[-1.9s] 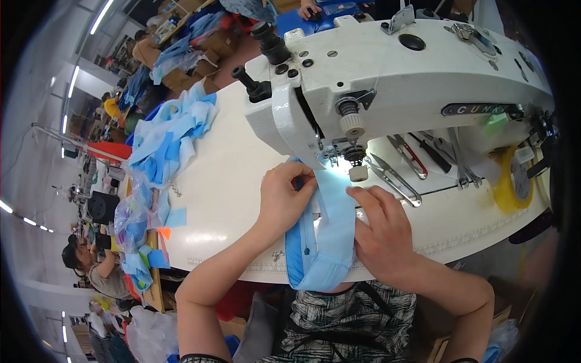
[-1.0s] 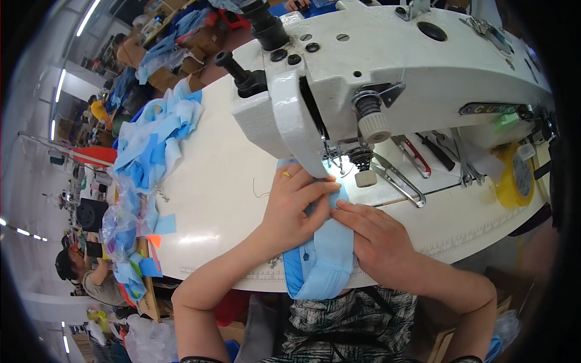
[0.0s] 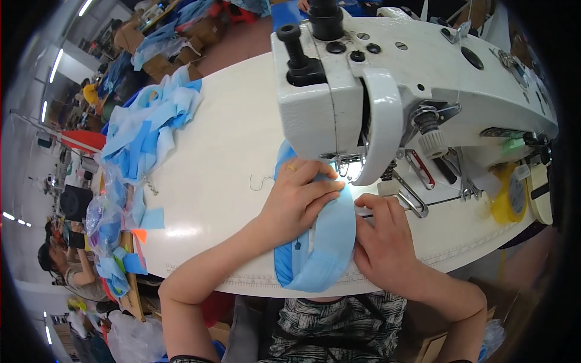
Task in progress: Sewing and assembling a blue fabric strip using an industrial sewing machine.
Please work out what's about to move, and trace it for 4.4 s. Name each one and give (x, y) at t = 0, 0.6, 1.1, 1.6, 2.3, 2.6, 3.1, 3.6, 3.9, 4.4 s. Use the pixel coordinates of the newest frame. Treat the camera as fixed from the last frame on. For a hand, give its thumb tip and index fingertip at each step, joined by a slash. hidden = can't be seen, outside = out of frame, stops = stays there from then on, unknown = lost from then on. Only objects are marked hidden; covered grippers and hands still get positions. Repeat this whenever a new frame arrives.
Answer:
blue fabric loop band: (325, 236) (322, 235) (321, 230) (319, 225) (316, 213) (319, 231) (319, 223) (322, 230) (320, 239) (317, 244)
left hand: (332, 200)/(339, 190) (322, 206)/(338, 195) (330, 205)/(340, 192) (321, 193)/(335, 185) (322, 271)/(313, 263) (330, 212)/(337, 195) (308, 193)/(313, 188) (320, 206)/(325, 197) (331, 218)/(333, 207) (333, 219)/(339, 207)
right hand: (354, 241)/(352, 215) (351, 242)/(352, 212) (355, 242)/(350, 215) (353, 238)/(348, 207) (359, 245)/(349, 227) (354, 246)/(344, 228) (351, 242)/(350, 219) (350, 243)/(351, 218) (351, 245)/(352, 217) (348, 253)/(342, 236)

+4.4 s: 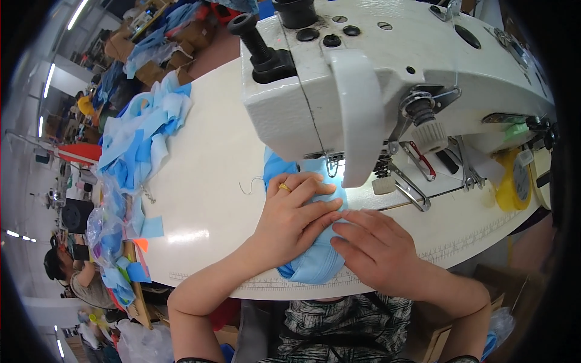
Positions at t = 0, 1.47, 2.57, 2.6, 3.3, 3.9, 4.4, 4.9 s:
blue fabric loop band: (316, 245) (313, 199) (312, 206) (313, 206) (309, 189) (254, 144) (243, 175) (268, 208)
left hand: (331, 218)/(337, 205) (330, 221)/(335, 209) (321, 188)/(327, 178) (320, 188)/(326, 178) (313, 170)/(316, 162) (276, 176)/(286, 162) (283, 239)/(289, 218) (229, 250)/(259, 243)
right hand: (349, 252)/(341, 235) (355, 249)/(343, 229) (349, 228)/(345, 198) (349, 227)/(345, 197) (345, 224)/(343, 193) (351, 223)/(346, 193) (350, 217)/(345, 190) (342, 212)/(338, 189)

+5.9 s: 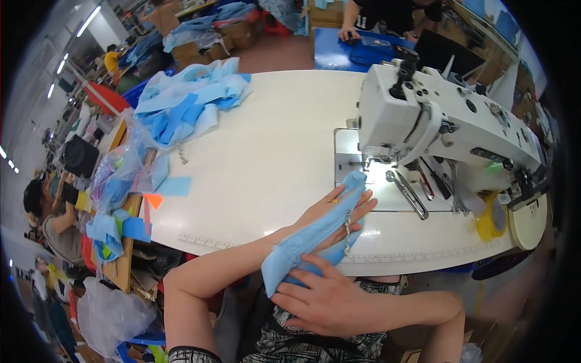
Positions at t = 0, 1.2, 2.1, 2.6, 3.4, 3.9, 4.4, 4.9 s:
blue fabric loop band: (316, 231) (318, 219) (319, 210) (319, 207) (322, 199) (329, 209) (331, 202) (338, 207)
left hand: (357, 230)/(375, 205) (339, 205)/(349, 190) (359, 179)/(355, 182) (358, 189)/(363, 176) (331, 221)/(350, 172) (343, 199)/(359, 180) (350, 184)/(351, 175) (367, 198)/(356, 197)
right hand: (287, 320)/(278, 297) (366, 238)/(363, 228) (372, 226)/(370, 214) (374, 223)/(368, 210) (365, 241)/(359, 221) (366, 244)/(359, 229) (366, 240)/(359, 224) (359, 252)/(356, 243)

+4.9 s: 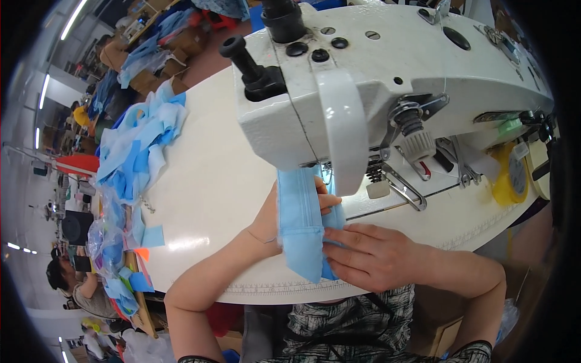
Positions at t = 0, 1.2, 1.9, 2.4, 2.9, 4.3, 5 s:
blue fabric loop band: (305, 222) (314, 195) (309, 192) (271, 200) (297, 216) (306, 208) (292, 214)
left hand: (339, 202)/(327, 201) (339, 236)/(287, 153) (305, 190)/(289, 171) (270, 260)/(283, 221) (320, 216)/(322, 185) (324, 224)/(335, 194) (322, 216)/(337, 205)
right hand: (343, 268)/(336, 259) (348, 247)/(335, 228) (348, 235)/(331, 221) (342, 237)/(326, 219) (344, 270)/(337, 263) (349, 264)/(336, 249) (345, 278)/(334, 273)

